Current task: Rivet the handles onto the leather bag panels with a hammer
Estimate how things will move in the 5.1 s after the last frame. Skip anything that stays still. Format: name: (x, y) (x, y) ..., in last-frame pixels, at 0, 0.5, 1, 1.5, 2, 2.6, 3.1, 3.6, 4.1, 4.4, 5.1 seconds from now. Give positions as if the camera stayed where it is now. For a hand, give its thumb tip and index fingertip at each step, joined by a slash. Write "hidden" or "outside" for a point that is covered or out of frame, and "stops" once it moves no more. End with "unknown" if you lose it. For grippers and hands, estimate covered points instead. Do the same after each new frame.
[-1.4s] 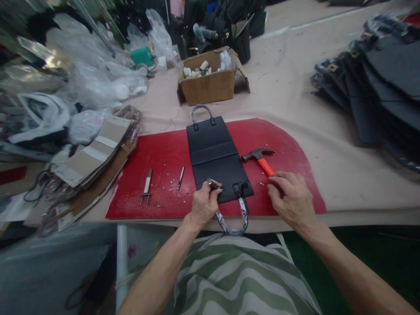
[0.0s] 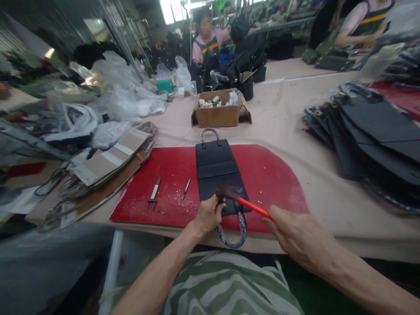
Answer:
red and black claw hammer: (266, 214) (276, 201) (249, 191) (248, 190) (247, 190) (267, 185) (309, 212) (264, 194) stops
flat dark steel punch: (220, 200) (220, 199) (218, 201) (218, 193) (222, 193) (227, 197) (225, 197) (223, 198) (213, 188) (176, 179) (174, 183)
left hand: (222, 204)/(226, 200) (222, 204)/(226, 201) (219, 204)/(221, 201) (219, 201)/(221, 198) (223, 201)/(225, 198) (227, 203)/(230, 200) (226, 203)/(230, 200) (226, 202)/(228, 200) (214, 192)/(214, 191) (177, 184)/(175, 185) (185, 189)/(183, 189)
right hand: (270, 215)/(282, 226) (267, 204)/(277, 216) (240, 197)/(246, 196) (240, 197)/(246, 196) (241, 197)/(246, 195) (261, 187)/(267, 200) (282, 219)/(288, 233) (259, 194)/(263, 202) (237, 207)/(239, 201) (238, 207)/(238, 199) (234, 202)/(235, 189)

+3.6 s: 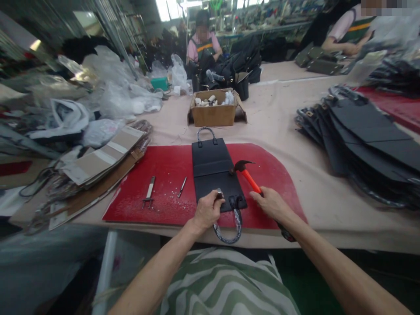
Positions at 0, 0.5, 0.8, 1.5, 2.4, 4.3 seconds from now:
red and black claw hammer: (259, 191) (258, 191) (258, 191) (258, 191) (258, 191) (309, 191)
flat dark steel punch: (219, 194) (209, 185) (172, 177) (170, 180) stops
thin round steel punch: (182, 186) (182, 186) (182, 186) (183, 183) (212, 188) (220, 195)
left hand: (222, 199)/(224, 197) (210, 189)/(210, 189) (173, 182)/(171, 184) (181, 187)/(178, 188) (218, 191)/(214, 187) (219, 200)/(225, 200)
right hand: (253, 191)/(257, 199) (232, 204)/(234, 198) (233, 203)/(233, 196) (230, 199)/(230, 187) (230, 203)/(229, 195) (274, 202)/(278, 212)

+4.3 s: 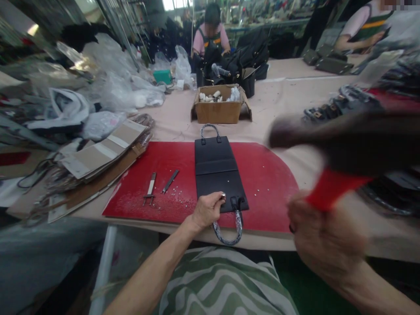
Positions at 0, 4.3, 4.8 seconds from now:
tan leather bag panel: (106, 148) (103, 139) (106, 134)
thin round steel punch: (223, 196) (183, 182) (183, 182)
left hand: (222, 201)/(228, 201) (95, 171)/(83, 167) (65, 159)/(72, 159)

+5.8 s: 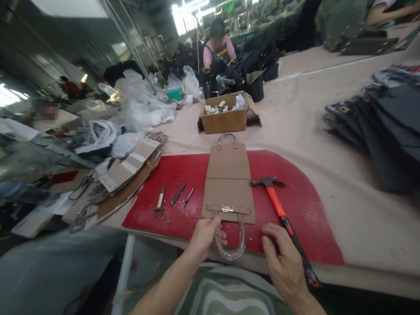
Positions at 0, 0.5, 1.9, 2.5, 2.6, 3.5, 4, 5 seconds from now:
tan leather bag panel: (228, 179) (228, 180) (226, 179) (226, 179) (226, 179) (226, 179) (226, 181) (229, 203)
two-pronged steel punch: (160, 201) (160, 201) (182, 194) (197, 199) (198, 199) (200, 201) (199, 202) (202, 221)
left hand: (221, 215)/(222, 227) (226, 228)/(220, 242) (188, 199)/(189, 196) (204, 205)/(205, 201) (204, 205)/(206, 202) (206, 205)/(207, 202) (205, 207)/(206, 204) (211, 229)/(212, 227)
right hand: (267, 235)/(263, 230) (272, 204)/(271, 197) (233, 213)/(229, 205) (233, 212)/(230, 205) (233, 212)/(230, 205) (233, 212)/(231, 205) (235, 214)/(231, 208) (234, 263)/(228, 260)

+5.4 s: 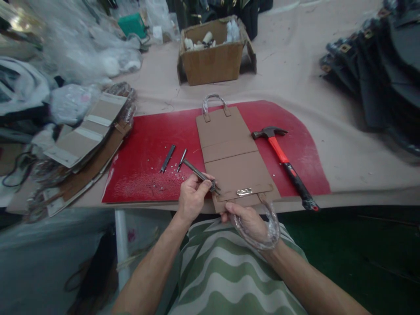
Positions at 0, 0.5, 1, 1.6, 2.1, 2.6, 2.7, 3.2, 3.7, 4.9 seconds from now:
tan leather bag panel: (232, 156) (233, 151) (230, 150) (226, 143) (223, 139) stops
red and black claw hammer: (283, 159) (283, 159) (283, 159) (283, 159) (283, 159) (283, 159) (283, 159) (283, 159) (285, 161) (266, 176)
two-pronged steel punch: (199, 174) (195, 173) (196, 174) (196, 162) (198, 159) (203, 155) (205, 158) (211, 164) (209, 163) (213, 168)
left hand: (211, 180)/(211, 178) (206, 179)/(207, 177) (207, 180)/(208, 177) (207, 168)/(209, 165) (206, 167)/(208, 163) (208, 164)/(211, 161) (209, 166)/(213, 163) (213, 172)/(216, 166) (211, 172)/(216, 167) (213, 173)/(218, 170)
right hand: (226, 202)/(222, 217) (225, 203)/(222, 210) (221, 198)/(219, 207) (220, 188)/(220, 199) (216, 180)/(217, 192) (222, 178)/(214, 177) (224, 185)/(215, 181) (267, 206)/(262, 215) (287, 168)/(289, 164) (273, 173)/(286, 183)

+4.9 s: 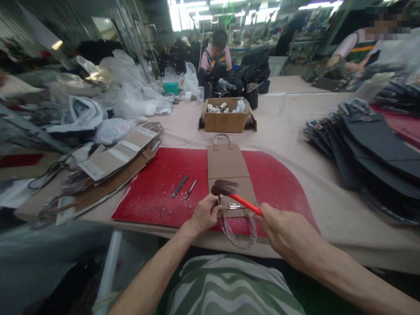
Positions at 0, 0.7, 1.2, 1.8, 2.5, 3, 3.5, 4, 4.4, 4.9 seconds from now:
red and black claw hammer: (261, 212) (283, 206) (291, 214) stops
two-pronged steel punch: (218, 200) (214, 202) (206, 197) (229, 184) (227, 184) (227, 184) (230, 184) (230, 185) (230, 187) (237, 191)
left hand: (217, 205)/(222, 203) (217, 207)/(220, 203) (214, 202)/(215, 198) (239, 191)/(239, 189) (237, 191)/(238, 190) (237, 192)/(238, 190) (241, 192)/(241, 191) (241, 192)/(241, 190) (241, 195)/(241, 191) (242, 200)/(244, 197)
right hand: (265, 209)/(274, 218) (278, 209)/(277, 208) unknown

